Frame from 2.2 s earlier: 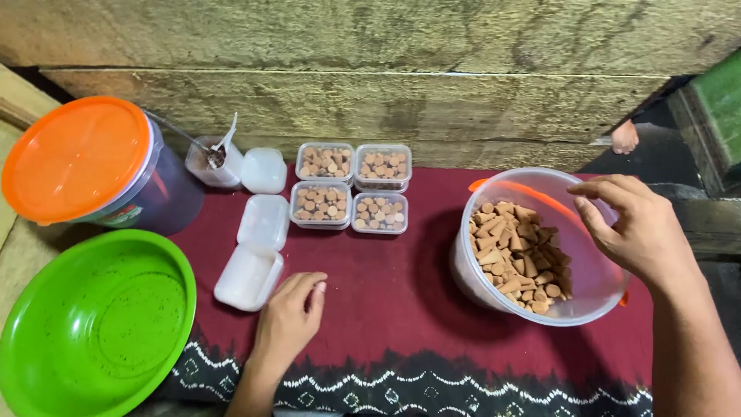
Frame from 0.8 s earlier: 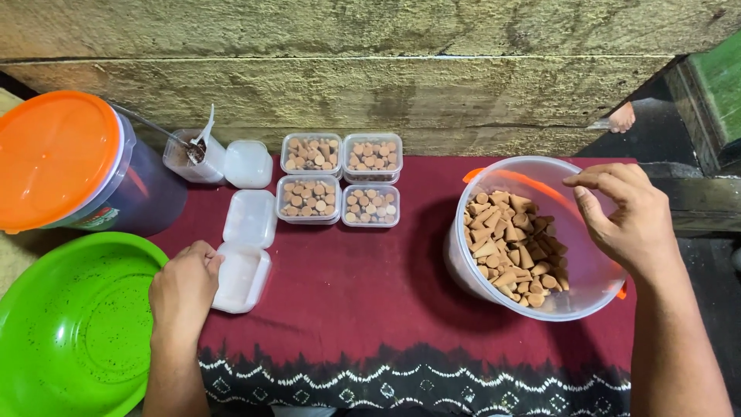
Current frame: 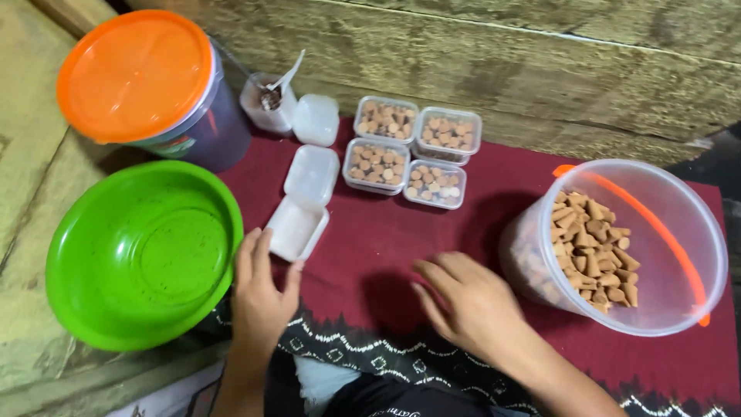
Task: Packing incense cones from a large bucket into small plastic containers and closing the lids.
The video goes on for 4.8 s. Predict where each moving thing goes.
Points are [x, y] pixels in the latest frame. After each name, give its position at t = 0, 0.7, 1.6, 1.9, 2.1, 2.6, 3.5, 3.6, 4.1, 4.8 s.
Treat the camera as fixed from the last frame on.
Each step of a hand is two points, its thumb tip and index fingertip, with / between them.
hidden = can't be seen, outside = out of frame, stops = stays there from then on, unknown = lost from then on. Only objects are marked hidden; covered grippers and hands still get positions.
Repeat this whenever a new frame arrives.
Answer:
small clear plastic container: [296, 229] [294, 229] [441, 275] [447, 276] [440, 277] stops
left hand: [297, 261]/[269, 231] [292, 265]/[254, 236] [410, 298]/[418, 261] [419, 295]/[432, 253] [414, 297]/[426, 254] [423, 252]/[439, 248] [559, 213]/[577, 171] stops
right hand: [413, 285]/[414, 265] [324, 219]/[318, 201] [472, 283]/[476, 287] [479, 279]/[481, 288] [471, 280]/[474, 295] [648, 370]/[645, 368] [634, 289]/[618, 290] [642, 282]/[627, 284] [565, 244]/[542, 231] [569, 235]/[554, 226]

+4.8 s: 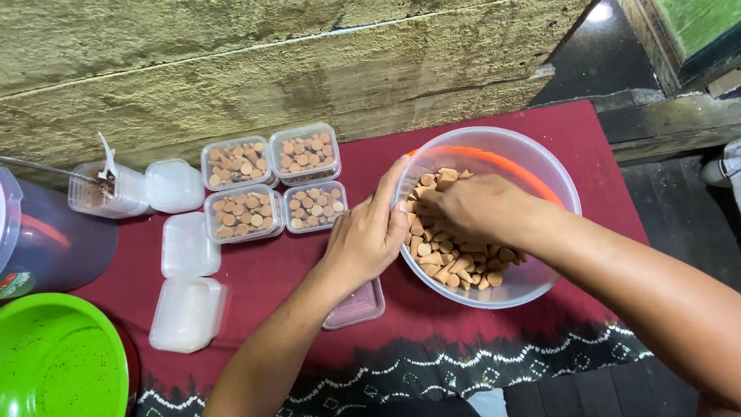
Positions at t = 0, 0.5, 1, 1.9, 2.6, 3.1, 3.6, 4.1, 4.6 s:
brown incense cone: hidden hidden [336, 281] [312, 300] hidden hidden [314, 293] hidden hidden
brown incense cone: hidden [462, 205] hidden hidden hidden hidden [323, 292] hidden hidden
left hand: [398, 209]/[406, 158] [419, 220]/[423, 178] [329, 295]/[323, 273] [316, 305]/[313, 296] [326, 293]/[325, 287] [319, 292]/[318, 284] [293, 286]/[294, 279] [434, 239]/[419, 236] [449, 233]/[455, 218]
right hand: [443, 212]/[434, 204] [467, 204]/[463, 198] [375, 286]/[371, 265] [360, 290]/[365, 295] [349, 286]/[350, 287] [345, 290]/[343, 287] [365, 309]/[370, 314] [485, 202]/[487, 198] [480, 209]/[489, 198]

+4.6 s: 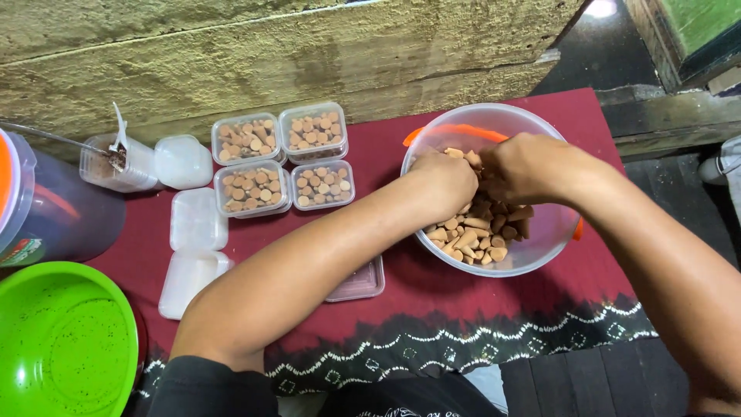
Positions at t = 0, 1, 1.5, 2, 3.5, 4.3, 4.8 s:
brown incense cone: hidden hidden hidden hidden hidden [351, 251] [320, 283]
brown incense cone: hidden hidden hidden hidden hidden [517, 214] [362, 286]
left hand: [456, 211]/[461, 198] [342, 277]/[343, 267] [352, 264]/[351, 260] [354, 268]/[353, 241] [443, 199]/[432, 193] [346, 255]/[346, 248] [320, 288]/[318, 284]
right hand: [486, 186]/[495, 176] [375, 273]/[378, 272] [373, 261]/[371, 260] [380, 258]/[377, 256] [467, 191]/[483, 188] [516, 228]/[540, 220] [373, 297]/[375, 287]

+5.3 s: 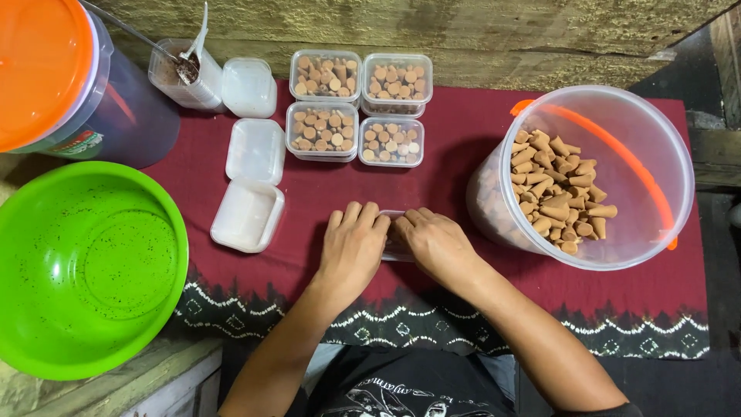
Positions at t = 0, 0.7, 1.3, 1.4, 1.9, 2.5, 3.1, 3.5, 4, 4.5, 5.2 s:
brown incense cone: [411, 245] [393, 237] stops
brown incense cone: hidden hidden hidden hidden hidden hidden hidden [405, 200] hidden hidden [404, 237]
brown incense cone: hidden hidden hidden hidden hidden hidden [638, 169] [479, 265] hidden hidden [417, 238]
left hand: [381, 237]/[379, 231] [378, 230]/[371, 220] [549, 185]/[543, 172] [551, 176]/[542, 167] [542, 161]/[527, 161] [522, 175]/[520, 172] [550, 151]/[572, 141] [396, 210]/[406, 198] [405, 238]/[401, 236] [402, 237]/[400, 233] [405, 244]/[404, 231]
right hand: [405, 231]/[403, 231] [439, 263]/[448, 263] [539, 168]/[553, 156] [539, 158]/[554, 153] [537, 170]/[544, 165] [606, 182]/[598, 171] [642, 177]/[643, 170] [491, 287]/[475, 266] [423, 247]/[429, 243] [419, 238]/[420, 238] [438, 262]/[447, 258]

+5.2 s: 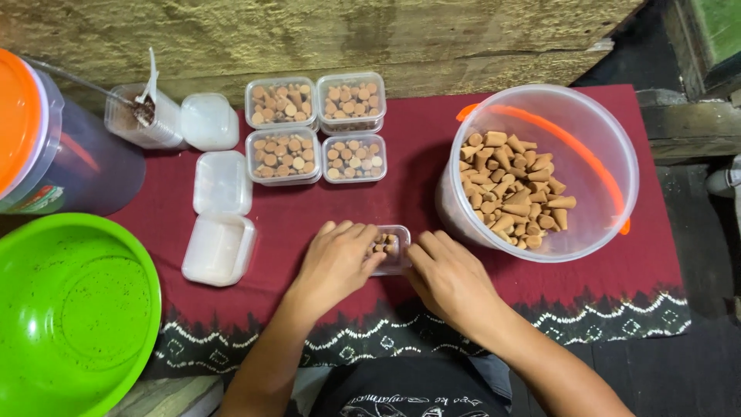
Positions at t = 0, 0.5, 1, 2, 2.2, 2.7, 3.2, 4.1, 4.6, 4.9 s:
brown incense cone: hidden hidden hidden hidden hidden [361, 196] [353, 261] hidden hidden hidden
brown incense cone: hidden hidden hidden [560, 167] [543, 191] [487, 273] hidden hidden hidden hidden
left hand: [378, 258]/[375, 245] [415, 229]/[403, 231] [512, 176]/[498, 171] [492, 169]/[484, 164] [524, 157]/[505, 156] [359, 203]/[365, 194] [351, 267]/[357, 257] [353, 269]/[350, 263] [342, 264]/[345, 247] [343, 269]/[342, 250]
right hand: [410, 272]/[418, 267] [593, 183]/[589, 174] [503, 147]/[512, 154] [566, 179]/[581, 167] [588, 178]/[572, 137] [491, 284]/[484, 259] [389, 268]/[391, 264] [369, 262]/[369, 266] [369, 253]/[376, 259] [360, 252]/[369, 255]

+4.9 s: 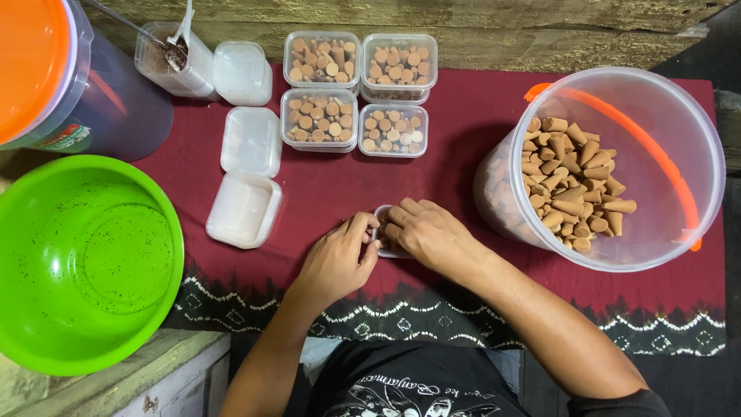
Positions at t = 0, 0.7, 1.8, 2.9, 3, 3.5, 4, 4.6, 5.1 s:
brown incense cone: hidden hidden hidden [410, 208] [409, 230] [410, 238] [411, 244] [411, 244] hidden
brown incense cone: hidden hidden hidden [474, 276] [446, 257] hidden hidden [426, 247] [426, 247]
left hand: [373, 247]/[374, 227] [391, 238]/[371, 254] [532, 161]/[522, 166] [399, 215]/[415, 205] [397, 236]/[413, 228] [412, 241]/[411, 241] [404, 235]/[402, 235] [404, 202]/[405, 204] [561, 196]/[546, 190]
right hand: [392, 232]/[401, 236] [556, 298]/[589, 302] [644, 163]/[639, 162] [497, 297]/[477, 273] [456, 273]/[447, 253] [432, 246]/[432, 252] [438, 246]/[440, 248] [564, 310]/[568, 296] [573, 156]/[581, 160]

